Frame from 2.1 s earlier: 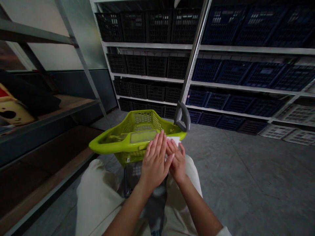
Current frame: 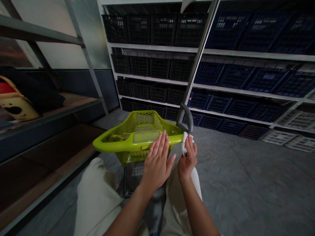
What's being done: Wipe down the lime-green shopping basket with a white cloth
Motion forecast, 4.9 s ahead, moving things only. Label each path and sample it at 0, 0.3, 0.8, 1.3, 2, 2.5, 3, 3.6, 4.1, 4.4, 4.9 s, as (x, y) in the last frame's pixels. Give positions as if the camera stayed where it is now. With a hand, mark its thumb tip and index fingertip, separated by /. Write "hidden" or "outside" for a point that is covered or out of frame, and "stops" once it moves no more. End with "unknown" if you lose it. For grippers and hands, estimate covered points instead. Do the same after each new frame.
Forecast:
lime-green wheeled shopping basket: (144, 136) (143, 137) hidden hidden (148, 134) (152, 131) (160, 135) (164, 141) stops
white cloth: (186, 140) (183, 141) (185, 141) (189, 141) (188, 135) (155, 144) (157, 144) (170, 151) (151, 148) (163, 152) (181, 154)
right hand: (185, 153)/(186, 140) (182, 152)/(181, 140) (184, 152)/(186, 139) (188, 142)/(190, 133) (188, 132)/(180, 135) (158, 153)/(150, 141) (161, 151)/(154, 139) (176, 161)/(169, 146) (154, 155)/(149, 141) (169, 162)/(163, 146) (185, 161)/(179, 149)

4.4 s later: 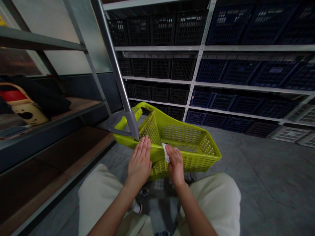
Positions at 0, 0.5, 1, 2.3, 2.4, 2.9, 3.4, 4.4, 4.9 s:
lime-green wheeled shopping basket: (167, 142) (168, 142) (166, 140) (163, 139) stops
white cloth: (166, 151) (184, 154) (162, 148) (182, 151) (183, 151) (163, 149) (153, 147) (169, 148) (153, 146)
right hand: (172, 162)/(165, 146) (189, 161)/(182, 149) (166, 155)/(161, 142) (185, 160)/(179, 147) (186, 159)/(181, 146) (168, 158)/(161, 144) (157, 156)/(150, 141) (173, 157)/(167, 143) (155, 150)/(149, 140)

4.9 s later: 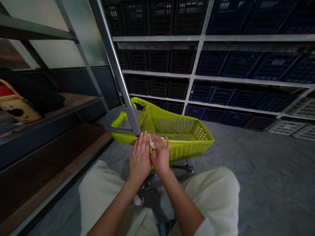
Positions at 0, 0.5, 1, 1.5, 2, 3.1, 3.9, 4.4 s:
white cloth: (153, 142) (173, 144) (154, 143) (171, 142) (169, 143) (178, 144) (175, 143) (151, 145)
right hand: (155, 146)/(148, 136) (177, 155)/(170, 139) (159, 153)/(150, 136) (175, 152)/(168, 138) (174, 153)/(167, 137) (181, 153)/(175, 139) (178, 151)/(171, 138) (156, 152)/(147, 138)

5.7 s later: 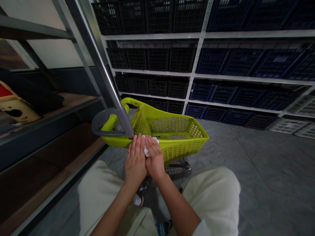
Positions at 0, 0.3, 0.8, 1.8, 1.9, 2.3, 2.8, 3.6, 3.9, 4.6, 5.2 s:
white cloth: (148, 147) (165, 144) (149, 146) (161, 145) (167, 144) (149, 147) (167, 143) (159, 144) (156, 145) (151, 145) (148, 147)
right hand: (150, 156)/(143, 137) (171, 156)/(165, 139) (152, 155)/(145, 138) (168, 153)/(161, 138) (171, 153)/(164, 138) (152, 153)/(144, 137) (168, 153)/(164, 136) (163, 152)/(157, 136) (161, 154)/(153, 138) (155, 154)/(147, 138) (151, 153)/(144, 137)

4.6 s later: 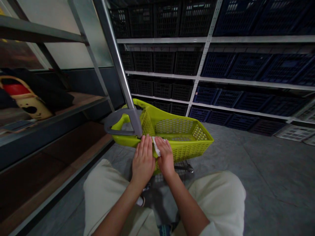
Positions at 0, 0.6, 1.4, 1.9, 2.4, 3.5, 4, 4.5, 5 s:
white cloth: (157, 146) (154, 147) (169, 145) (163, 147) (145, 145) (165, 147) (148, 145) (176, 147) (149, 146)
left hand: (151, 154)/(151, 138) (152, 153)/(151, 137) (148, 153)/(148, 135) (142, 153)/(141, 135) stops
right hand: (161, 154)/(153, 138) (157, 154)/(150, 137) (173, 154)/(167, 138) (169, 158)/(162, 141) (149, 152)/(142, 137) (170, 156)/(163, 140) (153, 155)/(146, 137) (180, 157)/(174, 141) (154, 155)/(145, 138)

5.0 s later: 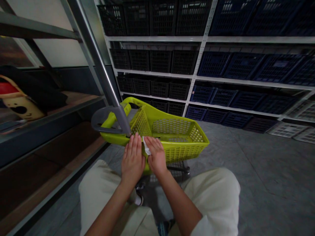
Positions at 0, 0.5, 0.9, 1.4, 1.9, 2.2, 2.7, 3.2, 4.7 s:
white cloth: (147, 146) (157, 145) (149, 146) (152, 145) (162, 146) (153, 144) (163, 145) (145, 144) (145, 144)
right hand: (151, 154)/(142, 137) (162, 155)/(154, 139) (155, 151)/(145, 139) (157, 155)/(150, 138) (167, 157)/(161, 140) (157, 153)/(151, 138) (168, 156)/(161, 139) (149, 152)/(141, 136) (150, 153)/(143, 137)

